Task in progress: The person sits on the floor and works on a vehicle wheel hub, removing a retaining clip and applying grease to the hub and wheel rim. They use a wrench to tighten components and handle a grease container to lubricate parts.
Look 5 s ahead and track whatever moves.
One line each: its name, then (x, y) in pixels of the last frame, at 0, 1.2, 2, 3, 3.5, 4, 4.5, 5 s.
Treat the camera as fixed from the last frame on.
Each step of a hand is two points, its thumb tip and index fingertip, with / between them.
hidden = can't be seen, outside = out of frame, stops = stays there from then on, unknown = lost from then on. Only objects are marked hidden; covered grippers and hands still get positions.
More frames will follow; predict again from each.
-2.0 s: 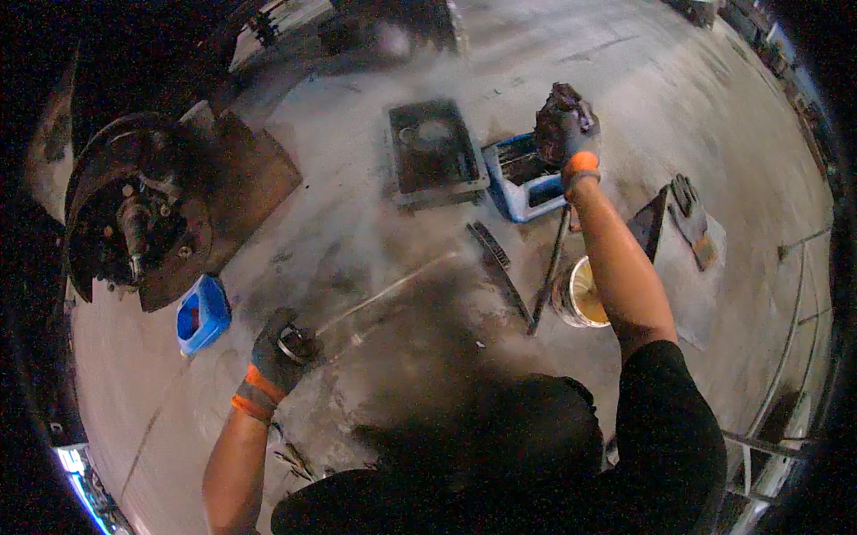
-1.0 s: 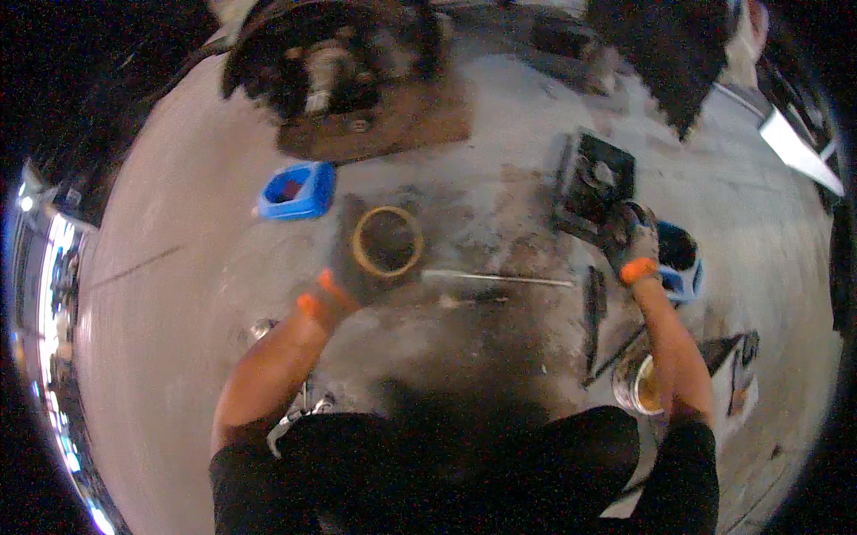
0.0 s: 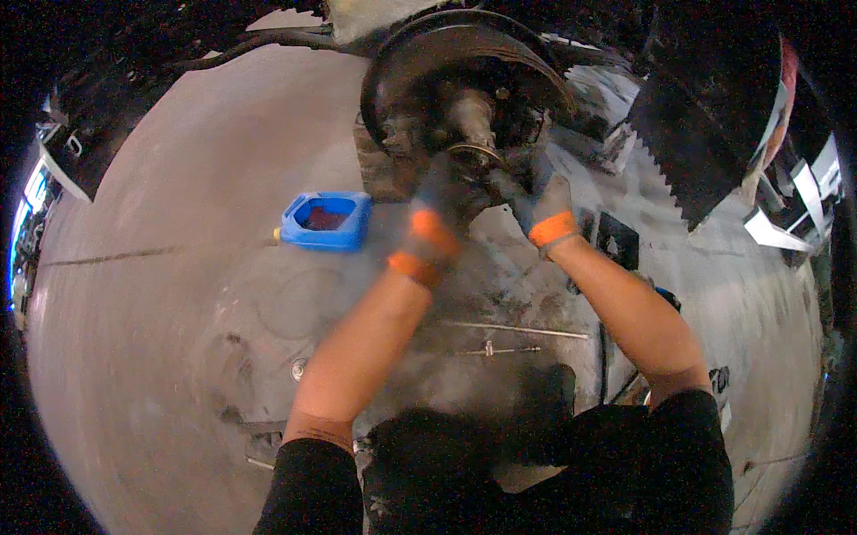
metal seal ring: (474, 160) (467, 150) (480, 121) (476, 118) (472, 119) stops
left hand: (469, 158)/(480, 148) (439, 149)/(428, 136) (443, 128)/(439, 120) (439, 117)/(438, 110) (435, 114)/(440, 112) (432, 115)/(434, 111) stops
right hand: (497, 173)/(505, 162) (491, 145)/(487, 123) (524, 90)/(487, 100) (515, 100)/(495, 106) (509, 104)/(489, 117) (508, 102)/(484, 113) stops

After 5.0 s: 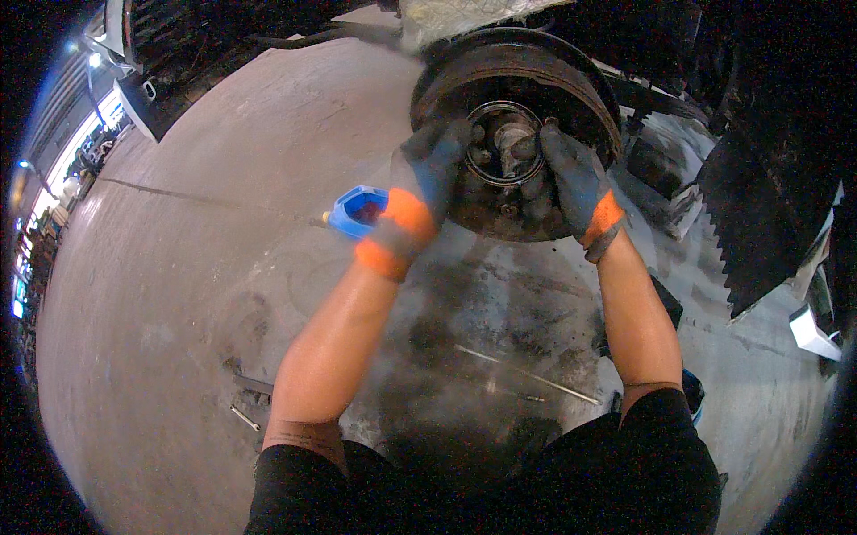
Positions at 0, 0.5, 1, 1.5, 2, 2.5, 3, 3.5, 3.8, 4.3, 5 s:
metal seal ring: (503, 142) (504, 143) (503, 143) (501, 141) (467, 155) stops
left hand: (465, 130)/(471, 124) (461, 127)/(469, 123) (464, 126)/(474, 126) (462, 127)/(471, 121) (404, 112)/(465, 105) (398, 113)/(464, 106) (398, 116)/(457, 110) (406, 116)/(460, 113) stops
right hand: (543, 130)/(522, 141) (544, 131)/(523, 142) (546, 132)/(525, 148) (543, 130)/(529, 134) (486, 207)/(478, 178) (488, 199)/(484, 159) (485, 201)/(480, 169) stops

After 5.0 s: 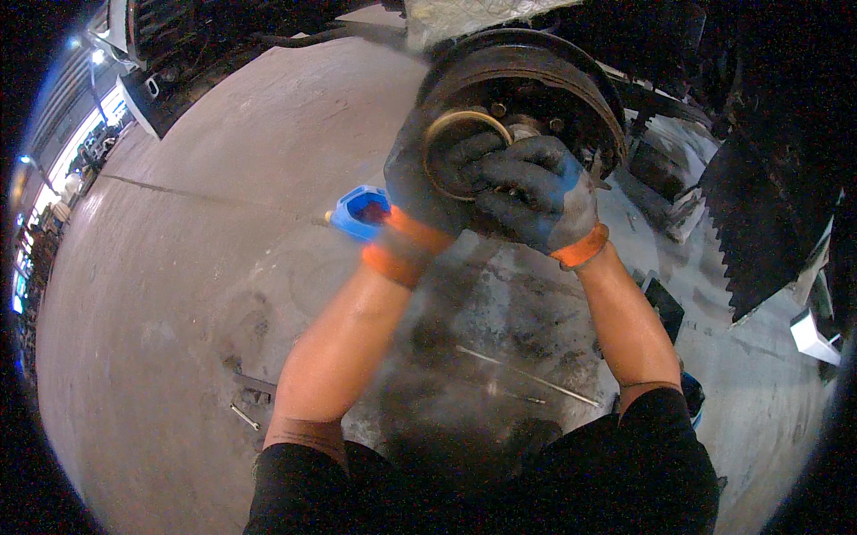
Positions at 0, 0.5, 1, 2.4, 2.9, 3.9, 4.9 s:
metal seal ring: (467, 155) (469, 155) (465, 152) (519, 128) (516, 127) (523, 165) (521, 163)
left hand: (416, 115)/(469, 114) (417, 115)/(468, 115) (411, 119)/(465, 111) (481, 135)/(485, 134) (477, 135)/(483, 128) (493, 186)/(496, 161) (487, 185)/(484, 176)
right hand: (489, 202)/(488, 172) (489, 202)/(486, 170) (487, 202)/(479, 170) (555, 129)/(538, 123) (557, 127)/(539, 123) (553, 152)/(553, 140) (546, 173)/(550, 163)

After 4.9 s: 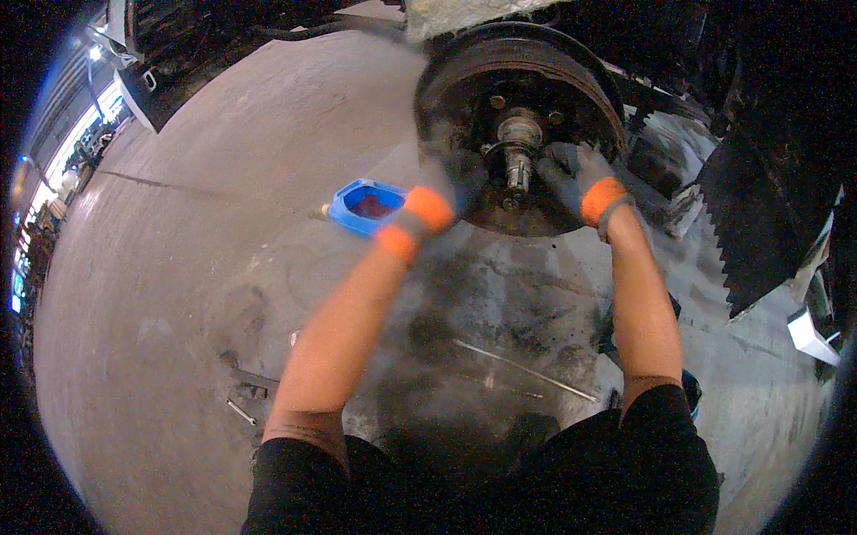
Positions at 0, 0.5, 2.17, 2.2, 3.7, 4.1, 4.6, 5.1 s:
metal seal ring: (517, 155) (514, 135) (517, 130) (517, 130) (514, 128) (518, 128) stops
left hand: (483, 178)/(479, 168) (486, 163)/(484, 142) (482, 127)/(511, 131) (482, 128)/(511, 132) (485, 130)/(506, 137) (486, 125)/(512, 134) (509, 138)/(528, 137) (509, 147)/(503, 138)
right hand: (542, 165)/(547, 155) (538, 139)/(546, 136) (541, 143)/(546, 136) (541, 143)/(546, 135) (528, 144)/(538, 136) (541, 143)/(544, 138) (521, 163)/(536, 143) (558, 138)/(547, 133)

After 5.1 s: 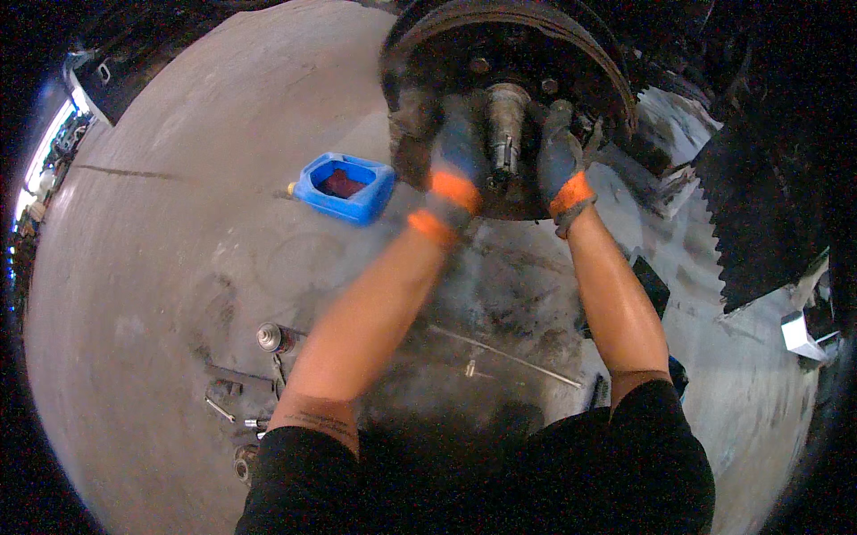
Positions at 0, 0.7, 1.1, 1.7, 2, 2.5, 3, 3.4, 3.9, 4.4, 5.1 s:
left hand: (489, 118)/(482, 108) (490, 131)/(477, 112) (497, 121)/(487, 114) (477, 125)/(477, 112) (464, 105)/(503, 95) (450, 82)/(491, 83) (457, 82)/(495, 90) (463, 84)/(485, 82) (475, 108)/(474, 99) (470, 108)/(482, 110) (476, 138)/(463, 110)
right hand: (547, 109)/(532, 103) (527, 97)/(527, 79) (521, 91)/(531, 74) (551, 120)/(542, 109) (540, 124)/(517, 117) (562, 112)/(516, 101) (558, 114)/(516, 104) (556, 119)/(515, 110) (555, 119)/(517, 112) (548, 117)/(514, 113) (544, 117)/(509, 115)

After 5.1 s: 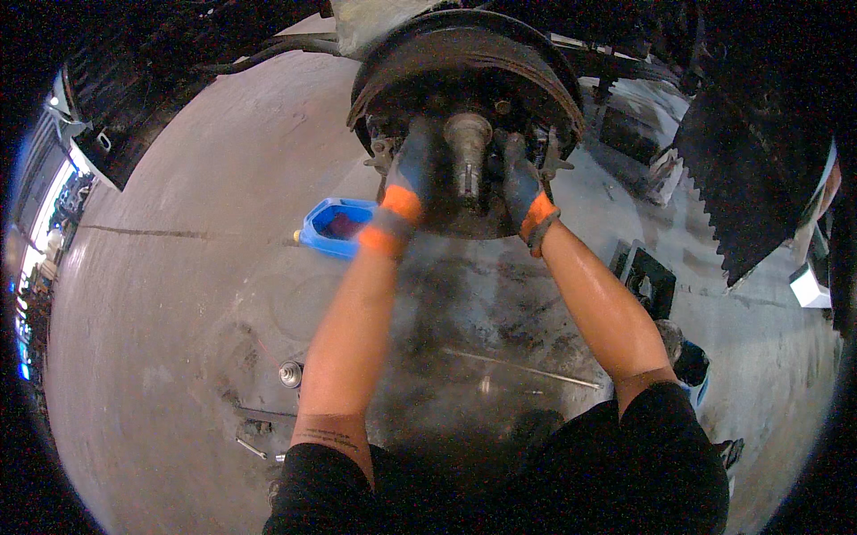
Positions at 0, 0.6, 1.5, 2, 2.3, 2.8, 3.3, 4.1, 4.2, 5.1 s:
left hand: (455, 166)/(441, 141) (439, 133)/(444, 127) (448, 156)/(442, 130) (451, 155)/(442, 128) (453, 164)/(443, 132) (434, 143)/(436, 131) (441, 141)/(436, 132) (420, 140)/(438, 133) (427, 137)/(442, 137) (244, 486)/(246, 489)

